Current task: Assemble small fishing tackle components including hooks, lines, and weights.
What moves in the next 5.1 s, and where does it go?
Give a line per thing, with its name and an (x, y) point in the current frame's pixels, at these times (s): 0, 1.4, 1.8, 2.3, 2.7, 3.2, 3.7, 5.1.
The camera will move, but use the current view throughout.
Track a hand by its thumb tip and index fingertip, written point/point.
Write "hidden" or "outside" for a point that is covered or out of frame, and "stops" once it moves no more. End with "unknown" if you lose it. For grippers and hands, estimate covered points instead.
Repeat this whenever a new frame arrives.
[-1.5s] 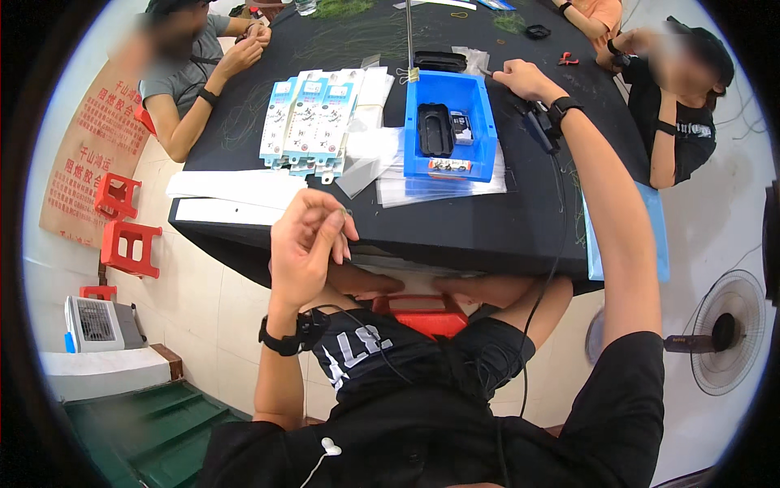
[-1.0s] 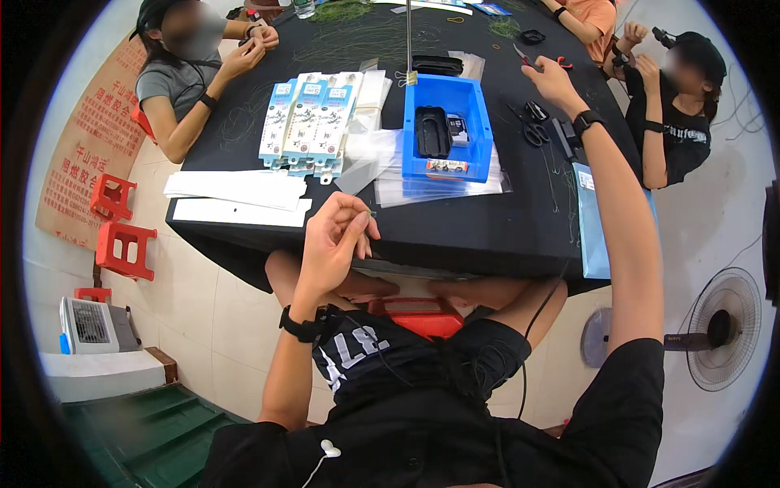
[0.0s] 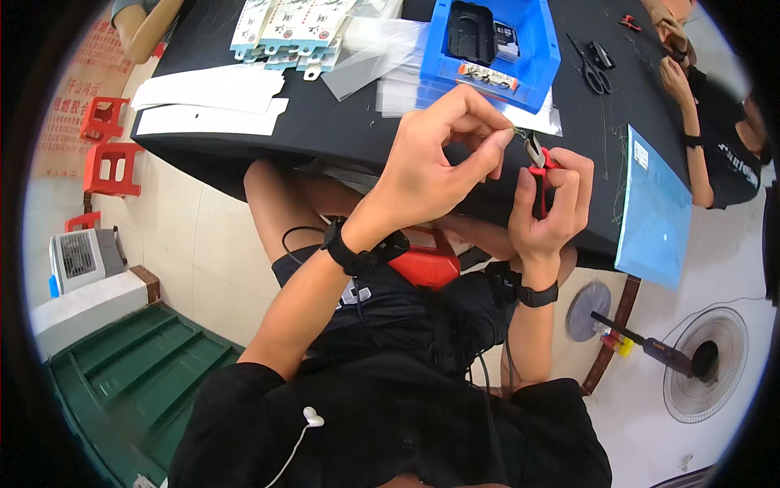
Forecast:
red and black handled pliers: (540, 166) (576, 200) (564, 198) (572, 183) (541, 164) (536, 161) (535, 166) (541, 159)
small fishing hook with green line: (518, 131) (525, 162) (524, 163) (524, 172) (517, 141) stops
left hand: (500, 138)/(496, 131) (507, 162)/(506, 156) (507, 164)/(506, 156) (508, 171)/(505, 163) (508, 140)/(506, 137) (507, 145)/(505, 142) (507, 147)/(504, 144) (501, 148)/(496, 148)
right hand: (515, 164)/(542, 178) (530, 175)/(562, 175) (530, 173)/(551, 170) (538, 168)/(555, 162) (526, 165)/(540, 151) (518, 168)/(535, 150) (519, 172)/(532, 156) (531, 165)/(537, 152)

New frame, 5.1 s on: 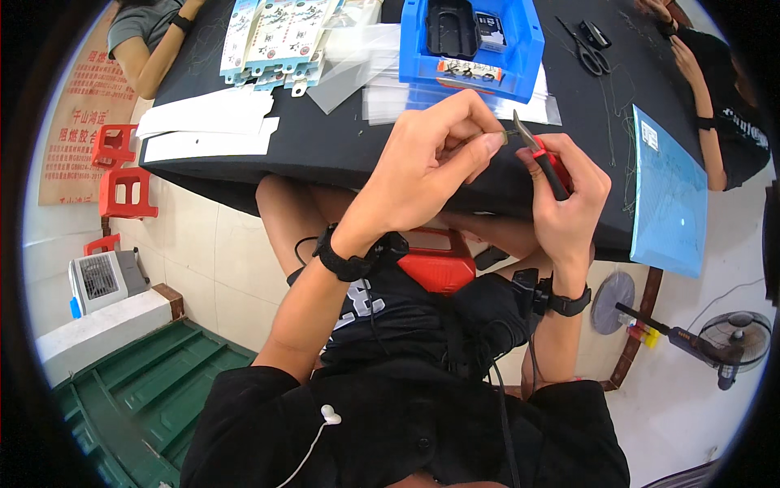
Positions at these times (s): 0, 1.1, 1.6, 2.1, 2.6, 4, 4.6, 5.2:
red and black handled pliers: (540, 150) (567, 145) (556, 147) (549, 147) (559, 145) (531, 153) (582, 140) (542, 149)
small fishing hook with green line: (507, 134) (512, 151) (511, 153) (510, 157) (512, 155) (507, 148) stops
left hand: (492, 143)/(488, 144) (498, 154)/(494, 154) (499, 159)/(495, 156) (500, 162)/(493, 160) (501, 159)/(495, 158) (498, 153)/(497, 151) (485, 153)/(482, 151) (490, 156)/(482, 155)
right hand: (530, 158)/(534, 143) (524, 154)/(540, 149) (519, 158)/(530, 149) (520, 157)/(528, 144) (524, 156)/(534, 145) (510, 160)/(523, 148) (549, 135)/(551, 142) (516, 152)/(520, 142)

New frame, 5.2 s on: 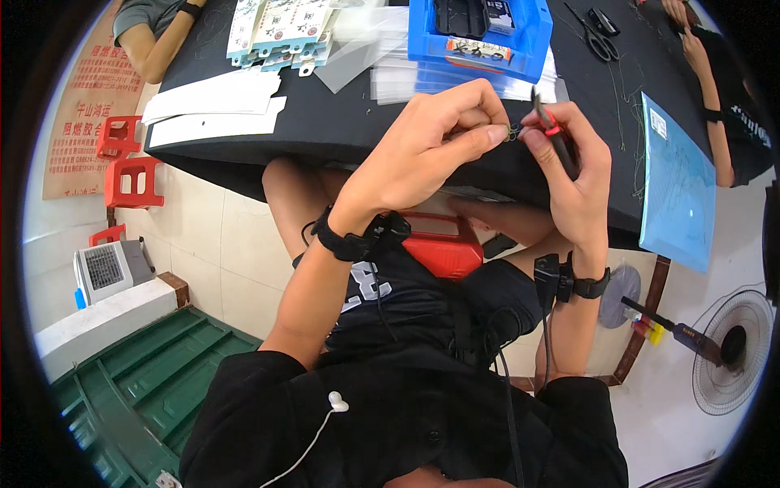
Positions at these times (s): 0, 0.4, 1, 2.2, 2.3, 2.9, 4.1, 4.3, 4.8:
red and black handled pliers: (552, 129) (551, 133) (555, 128) (538, 141) (537, 140) (538, 148) (605, 130) (576, 125) (573, 106)
left hand: (500, 134)/(492, 134) (503, 136)/(495, 138) (504, 135)/(496, 135) (500, 130)/(500, 124) (500, 130)/(500, 125) (502, 137)/(501, 134) (498, 129)/(492, 129) (495, 123)/(490, 126) (497, 119)/(485, 124)
right hand: (526, 131)/(530, 123) (522, 138)/(529, 120) (529, 135)/(533, 122) (533, 141)/(534, 123) (534, 142)/(535, 123) (530, 151)/(531, 128) (563, 122)/(563, 127) (563, 114)/(565, 120) (565, 112)/(579, 96)

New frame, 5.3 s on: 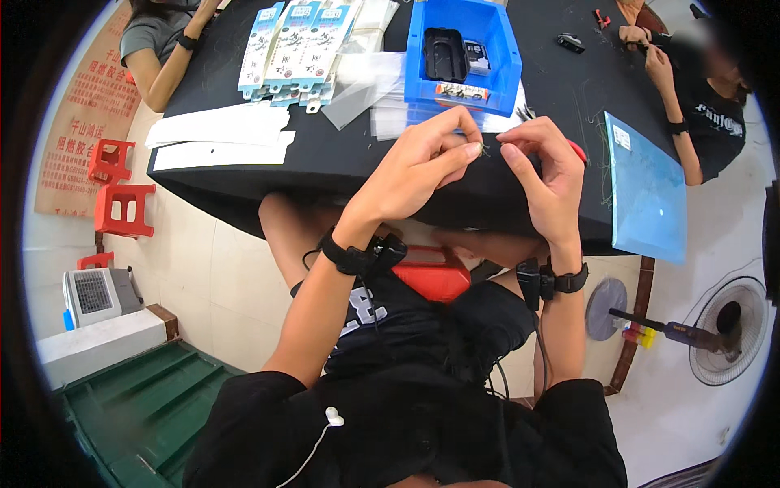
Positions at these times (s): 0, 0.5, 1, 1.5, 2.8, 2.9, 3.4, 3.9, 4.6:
right hand: (505, 150)/(504, 140) (490, 161)/(495, 152) (499, 153)/(501, 145) (491, 161)/(495, 148) (492, 156)/(497, 152) (492, 156)/(497, 154) (491, 156)/(497, 156) (496, 149)/(491, 147) (491, 156)/(494, 152)

